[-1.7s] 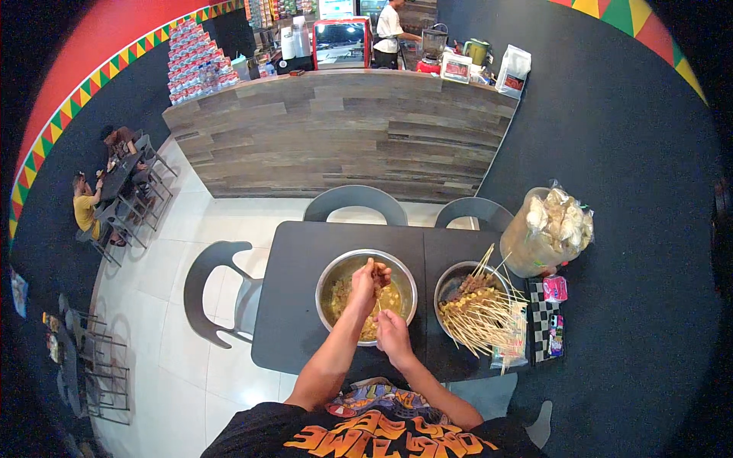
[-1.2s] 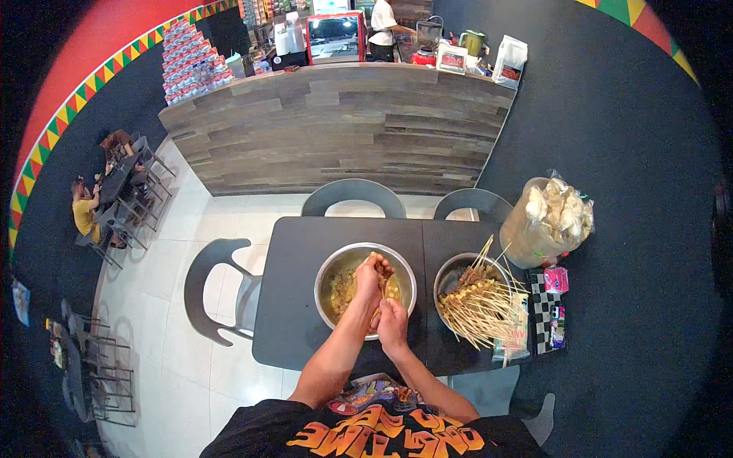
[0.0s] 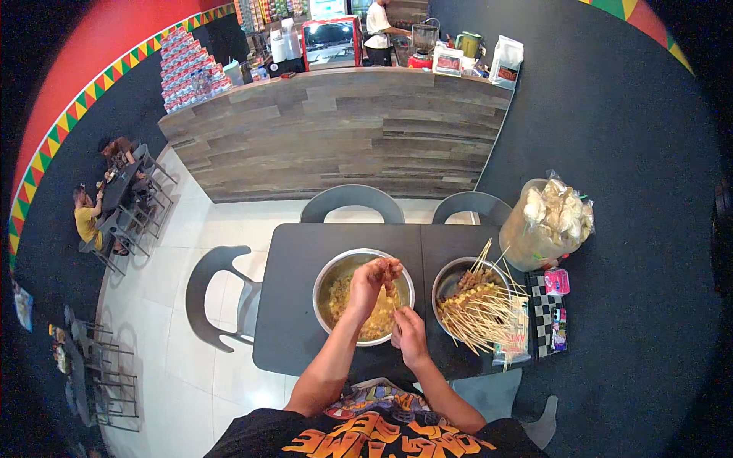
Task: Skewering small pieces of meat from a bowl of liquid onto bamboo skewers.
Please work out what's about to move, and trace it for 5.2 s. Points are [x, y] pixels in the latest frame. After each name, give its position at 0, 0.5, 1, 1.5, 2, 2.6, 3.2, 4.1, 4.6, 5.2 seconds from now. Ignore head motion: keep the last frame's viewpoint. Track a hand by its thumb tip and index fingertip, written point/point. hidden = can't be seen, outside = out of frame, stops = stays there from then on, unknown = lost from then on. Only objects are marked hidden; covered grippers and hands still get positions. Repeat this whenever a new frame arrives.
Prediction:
bamboo skewer with dark meat: [393, 299] [395, 298] [395, 293] [395, 291] [391, 289] [451, 290] [476, 265] stops
dark marinated meat piece: [387, 275] [386, 271] [382, 269] [381, 266] [380, 264] [432, 271] [465, 280] hidden hidden hidden
left hand: [379, 262]/[396, 263] [382, 262]/[393, 266] [392, 279]/[397, 285] [392, 285]/[394, 292] [385, 278]/[391, 282] [370, 295]/[367, 295] [368, 318]/[359, 316] [357, 321]/[352, 320] [360, 318]/[357, 319] [366, 298]/[365, 297]
right hand: [398, 313]/[393, 319] [406, 318]/[397, 323] [407, 315]/[400, 319] [405, 313]/[400, 315] [402, 314]/[396, 315] [465, 303]/[460, 305] [479, 256]/[478, 252] [514, 362]/[512, 363] [510, 353]/[511, 355] [508, 351]/[508, 351]

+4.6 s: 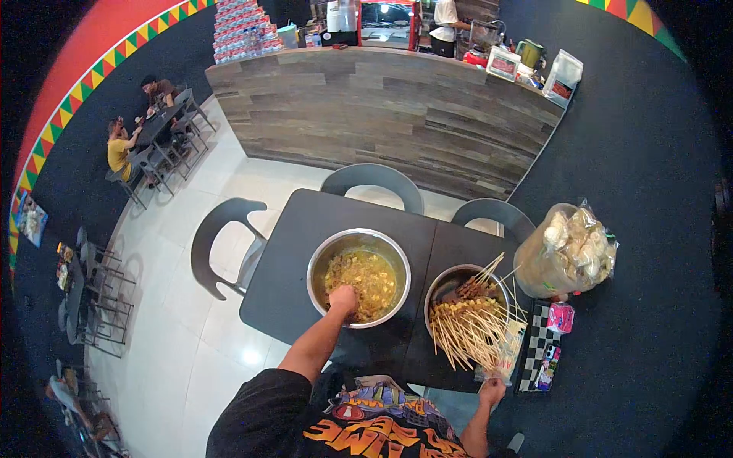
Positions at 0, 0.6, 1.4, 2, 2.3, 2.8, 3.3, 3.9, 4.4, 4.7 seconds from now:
thin bamboo skewer: hidden [496, 370] [486, 384] [485, 392] [508, 404] [497, 334] [391, 330] [365, 300] [356, 294] [359, 293]
small marinated meat piece: hidden [357, 279] [355, 279] [369, 277] [368, 275] [355, 269] stops
left hand: [355, 298]/[351, 298] [363, 280]/[363, 278] [360, 279]/[362, 278] [373, 274]/[376, 273] [368, 271]/[372, 268] [357, 269]/[363, 264] [359, 269]/[360, 262] [355, 264]/[363, 265] [349, 260]/[357, 261] [349, 259]/[359, 260]
right hand: [493, 378]/[493, 380] [491, 375]/[492, 375] [480, 398]/[477, 397] [480, 407]/[479, 407] [524, 409]/[523, 410] [503, 319]/[497, 315] [391, 311]/[383, 307] [366, 300]/[359, 301] [356, 298]/[350, 299] [359, 296]/[353, 298]

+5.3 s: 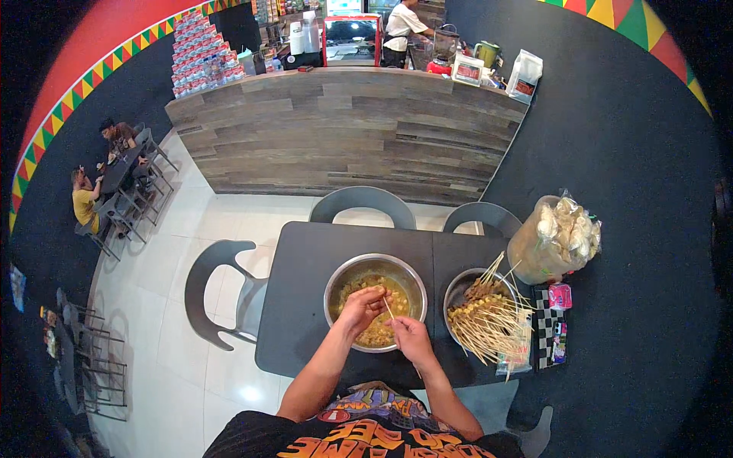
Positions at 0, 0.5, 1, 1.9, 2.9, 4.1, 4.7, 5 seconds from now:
right hand: [395, 322]/[388, 324] [399, 323]/[393, 325] [410, 323]/[403, 327] [402, 321]/[396, 323] [403, 323]/[397, 324] [407, 335]/[405, 335] stops

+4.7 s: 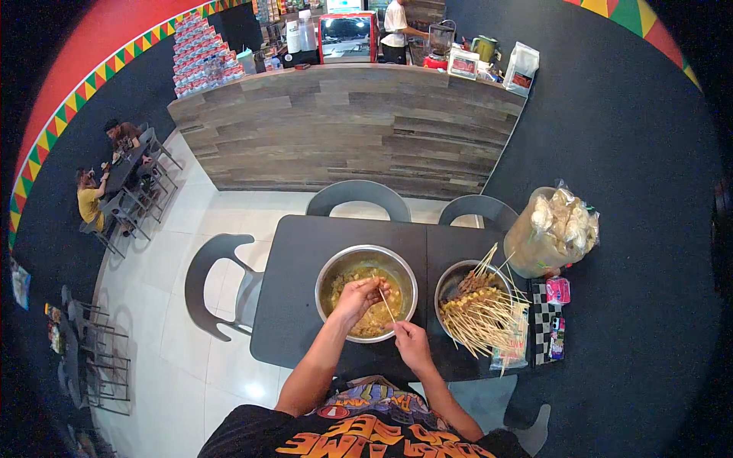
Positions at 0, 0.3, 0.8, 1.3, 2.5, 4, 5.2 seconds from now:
thin bamboo skewer: [388, 308] [386, 306] [382, 299] [383, 295] [384, 300] [385, 299] [390, 289]

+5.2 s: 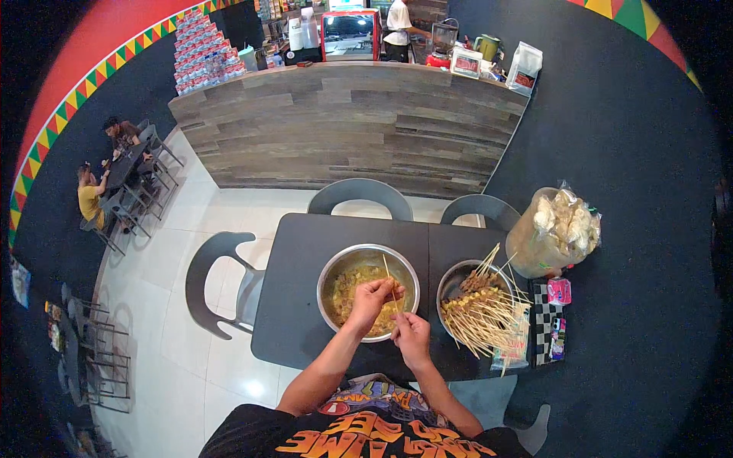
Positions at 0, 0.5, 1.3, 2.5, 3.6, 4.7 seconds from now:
thin bamboo skewer: [393, 289] [393, 286] [386, 285] [427, 283] [407, 291] [391, 310]
small marinated meat piece: [393, 287] [393, 286] [385, 281] [425, 276] [407, 285] [387, 303]
small marinated meat piece: hidden hidden hidden hidden [359, 293] [375, 286]
left hand: [391, 281]/[398, 285] [390, 279]/[399, 284] [384, 275]/[392, 279] [353, 319]/[349, 314] [359, 288]/[365, 289] [371, 283]/[377, 279]
right hand: [399, 316]/[394, 320] [400, 312]/[397, 315] [396, 314]/[394, 319] [433, 308]/[429, 313] [415, 316]/[412, 323] [407, 333]/[401, 335]

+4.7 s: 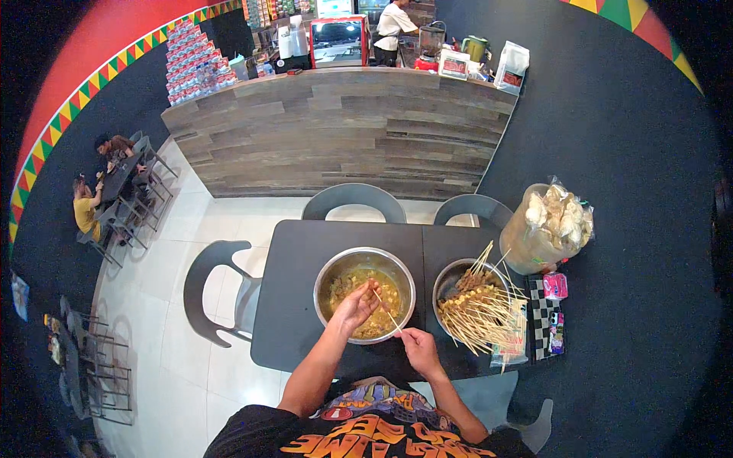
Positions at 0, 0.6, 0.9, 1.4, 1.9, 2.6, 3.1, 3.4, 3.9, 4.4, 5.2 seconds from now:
left hand: [367, 285]/[372, 281] [371, 284]/[380, 283] [372, 282]/[383, 285] [368, 277]/[382, 281] [368, 275]/[382, 278] [371, 276]/[382, 279] [375, 278]/[385, 283] [377, 281]/[386, 286] [377, 285]/[385, 291] [378, 287]/[387, 294] [377, 281]/[386, 282]

